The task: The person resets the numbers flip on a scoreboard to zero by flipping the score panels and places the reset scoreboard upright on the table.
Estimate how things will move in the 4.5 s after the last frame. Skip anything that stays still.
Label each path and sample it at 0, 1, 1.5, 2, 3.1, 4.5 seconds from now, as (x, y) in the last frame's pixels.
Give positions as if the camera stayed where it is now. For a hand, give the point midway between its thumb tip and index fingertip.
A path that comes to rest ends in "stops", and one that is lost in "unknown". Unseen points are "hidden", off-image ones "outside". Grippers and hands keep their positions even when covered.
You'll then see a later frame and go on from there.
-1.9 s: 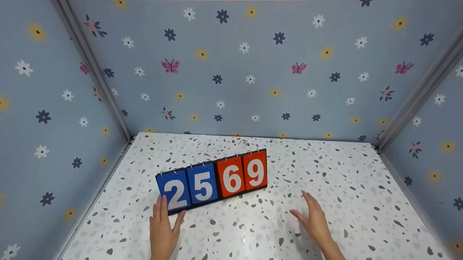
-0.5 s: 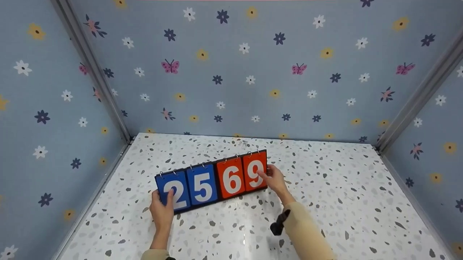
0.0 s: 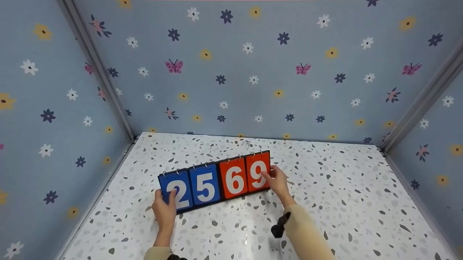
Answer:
blue and red flip scoreboard: (217, 181) (233, 189) (244, 195) (257, 202) (263, 208) (264, 208)
left hand: (166, 186) (180, 189) (190, 190) (202, 194) (208, 197) (208, 196)
right hand: (259, 167) (275, 179) (288, 190) (303, 201) (313, 208) (325, 216)

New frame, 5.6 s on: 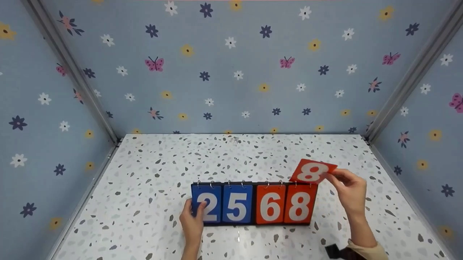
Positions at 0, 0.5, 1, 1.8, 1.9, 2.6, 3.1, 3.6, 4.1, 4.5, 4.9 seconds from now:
right hand: (322, 170) (310, 148) (301, 151) (310, 171) (313, 176) (309, 195) (302, 201) (307, 202) (313, 200) (320, 198) (320, 184)

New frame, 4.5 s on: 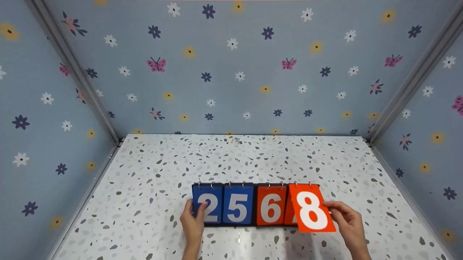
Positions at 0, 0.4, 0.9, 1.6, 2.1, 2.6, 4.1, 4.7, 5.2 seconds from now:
right hand: (321, 200) (321, 186) (312, 160) (306, 157) (312, 157) unknown

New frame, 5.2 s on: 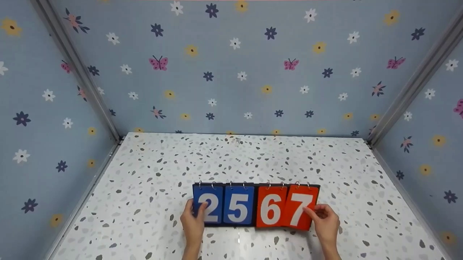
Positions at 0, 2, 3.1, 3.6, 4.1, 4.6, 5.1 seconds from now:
right hand: (304, 203) (318, 171) (307, 163) (317, 177) (314, 193) (307, 201) (303, 205)

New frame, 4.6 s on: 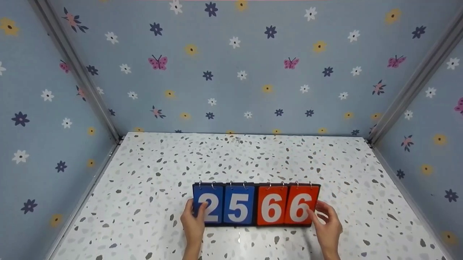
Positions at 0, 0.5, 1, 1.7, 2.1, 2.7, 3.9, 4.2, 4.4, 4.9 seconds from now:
right hand: (307, 201) (303, 205) (308, 206) (318, 206) (320, 202) (318, 173) (306, 161) (313, 168) (319, 175) (313, 193)

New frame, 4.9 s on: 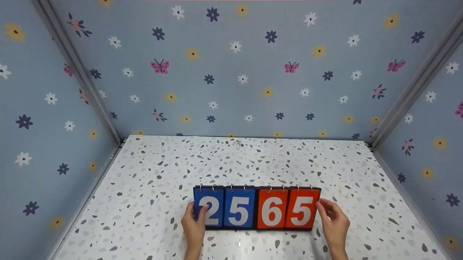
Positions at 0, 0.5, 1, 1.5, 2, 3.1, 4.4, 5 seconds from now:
right hand: (314, 197) (308, 204) (304, 208) (307, 210) (313, 212) (323, 184) (307, 161) (319, 181)

